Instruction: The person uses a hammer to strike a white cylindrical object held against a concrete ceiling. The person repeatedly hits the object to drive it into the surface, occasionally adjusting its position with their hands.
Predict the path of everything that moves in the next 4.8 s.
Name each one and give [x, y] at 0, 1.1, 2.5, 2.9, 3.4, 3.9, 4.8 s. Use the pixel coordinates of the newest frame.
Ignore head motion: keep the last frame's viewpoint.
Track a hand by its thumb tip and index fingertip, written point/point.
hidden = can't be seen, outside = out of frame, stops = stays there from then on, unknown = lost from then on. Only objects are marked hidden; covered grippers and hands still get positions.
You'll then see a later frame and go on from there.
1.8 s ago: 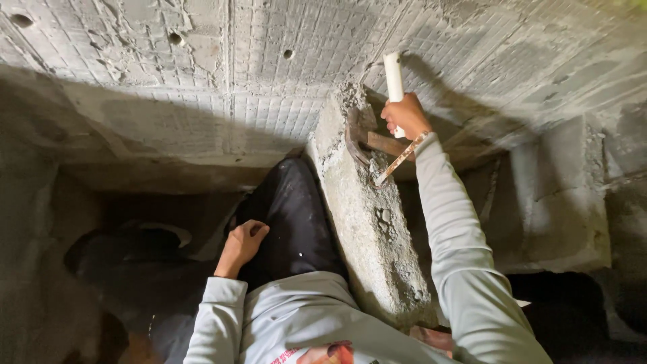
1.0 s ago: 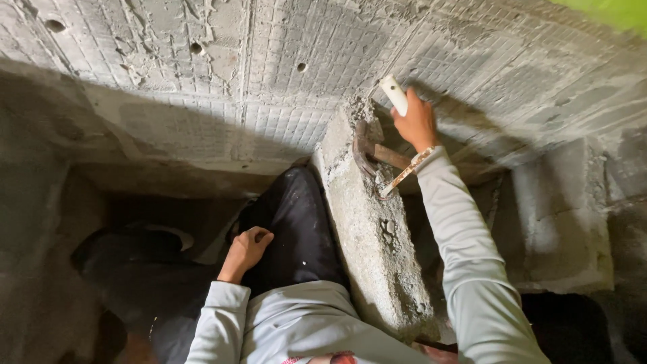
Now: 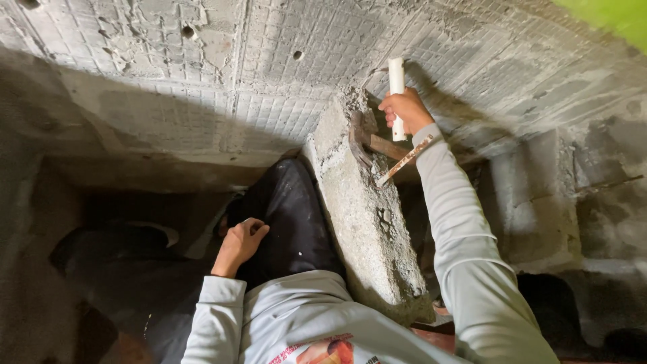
short white plastic pipe: [397, 99] [394, 102] [398, 105] [394, 108] [397, 105] [386, 83] [399, 104]
right hand: [382, 105]/[387, 100] [383, 110]/[386, 106] [382, 110]/[388, 106] [375, 102]/[389, 107] [380, 104]/[390, 108] [392, 99]/[393, 82] [380, 98]/[392, 100]

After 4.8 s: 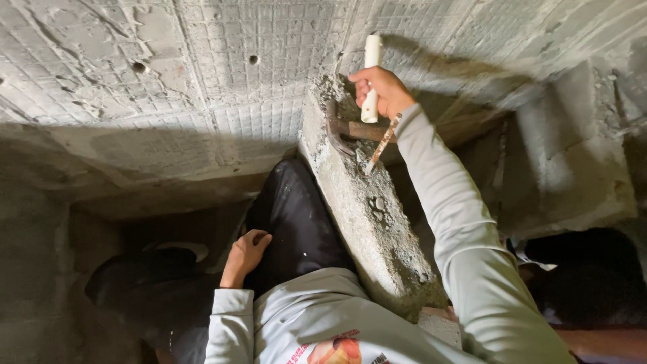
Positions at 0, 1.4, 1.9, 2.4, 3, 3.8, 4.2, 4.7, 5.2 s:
short white plastic pipe: [371, 79] [367, 83] [360, 84] [363, 60] [377, 80] [368, 81] [370, 71] [364, 69] [371, 87]
right hand: [350, 78]/[362, 76] [356, 91]/[362, 81] [350, 94]/[352, 89] [373, 71]/[367, 61] [363, 89]/[368, 82] [364, 91]/[367, 80] [373, 85]/[370, 69] [367, 79]/[367, 67] [359, 94]/[363, 88]

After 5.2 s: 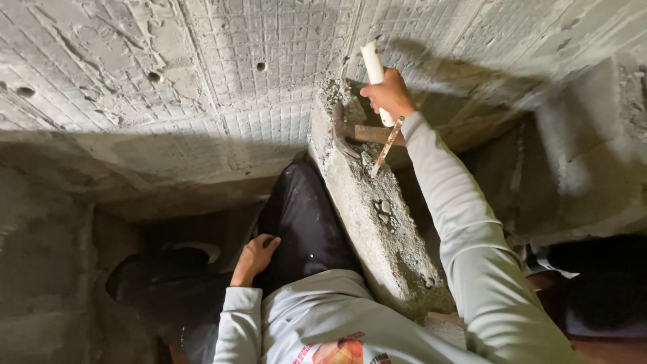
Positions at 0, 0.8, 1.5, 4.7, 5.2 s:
right hand: [365, 92]/[370, 85] [380, 84]/[372, 74] [374, 93]/[365, 81] unknown

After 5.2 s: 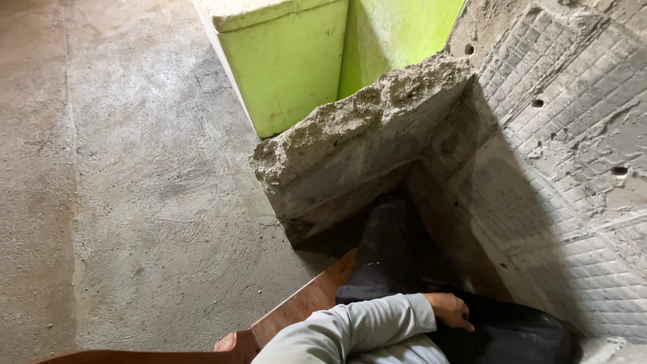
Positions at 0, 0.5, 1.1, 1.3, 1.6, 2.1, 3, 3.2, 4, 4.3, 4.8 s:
left hand: [470, 327]/[465, 317] [482, 333]/[474, 323] [500, 341]/[488, 328] [498, 339]/[486, 327] [499, 343]/[487, 332] [497, 340]/[490, 329] [497, 337]/[491, 327] [497, 336]/[491, 326] [498, 335]/[491, 325] [499, 335]/[492, 326] [492, 333]/[485, 322]

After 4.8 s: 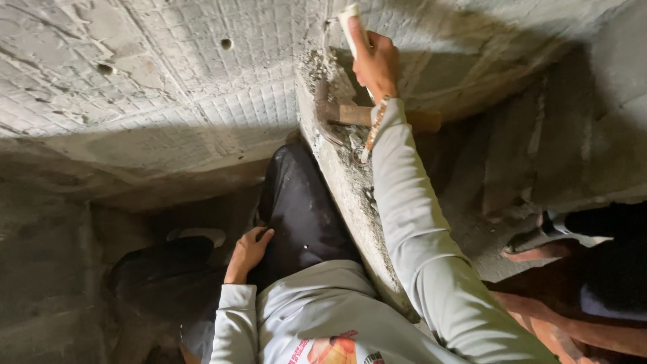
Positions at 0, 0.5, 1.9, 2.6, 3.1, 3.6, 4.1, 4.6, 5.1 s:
short white plastic pipe: [364, 53] [358, 53] [361, 55] [365, 50] [370, 43] [370, 42] [370, 43] [372, 55] [402, 44]
right hand: [354, 26]/[351, 49] [338, 36]/[344, 55] [343, 63]/[338, 37] [351, 59]/[335, 39] [350, 53]/[333, 38] [348, 51]/[334, 36] [351, 53]/[334, 36] [353, 62]/[349, 31] [387, 23]/[390, 0]

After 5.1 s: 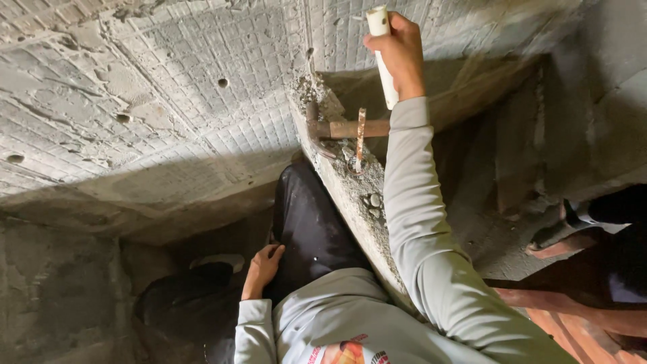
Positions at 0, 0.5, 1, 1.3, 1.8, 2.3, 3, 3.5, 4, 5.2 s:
short white plastic pipe: [385, 60] [382, 68] [353, 72] [341, 71] [341, 70] [338, 63] [341, 69] [346, 67] [337, 69] [349, 72]
right hand: [368, 43]/[368, 23] [372, 48]/[374, 36] [338, 80]/[340, 48] [322, 76]/[323, 50] [323, 71]/[326, 59] [320, 66]/[322, 49] [324, 70]/[326, 51] [330, 70]/[330, 53] [323, 70]/[323, 53] [327, 53]/[328, 36]

